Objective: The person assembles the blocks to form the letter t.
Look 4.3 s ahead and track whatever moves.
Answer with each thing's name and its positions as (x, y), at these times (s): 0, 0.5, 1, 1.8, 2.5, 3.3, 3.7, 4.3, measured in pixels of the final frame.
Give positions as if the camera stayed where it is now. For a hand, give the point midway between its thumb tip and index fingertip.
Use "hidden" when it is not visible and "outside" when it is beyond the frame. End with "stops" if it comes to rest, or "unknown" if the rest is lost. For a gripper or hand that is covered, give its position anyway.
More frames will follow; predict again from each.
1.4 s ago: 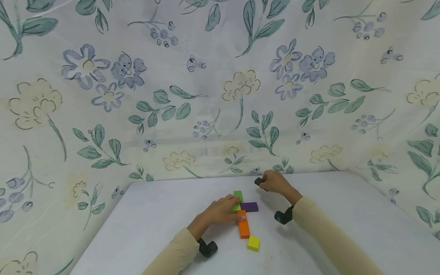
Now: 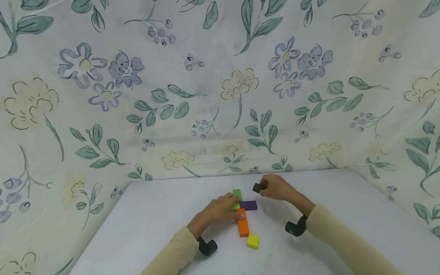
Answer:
black rectangular block: (259, 188) (260, 196) (266, 212) (272, 235) (270, 240) stops
right hand: (255, 191) (256, 199) (260, 214) (266, 239) (264, 244) stops

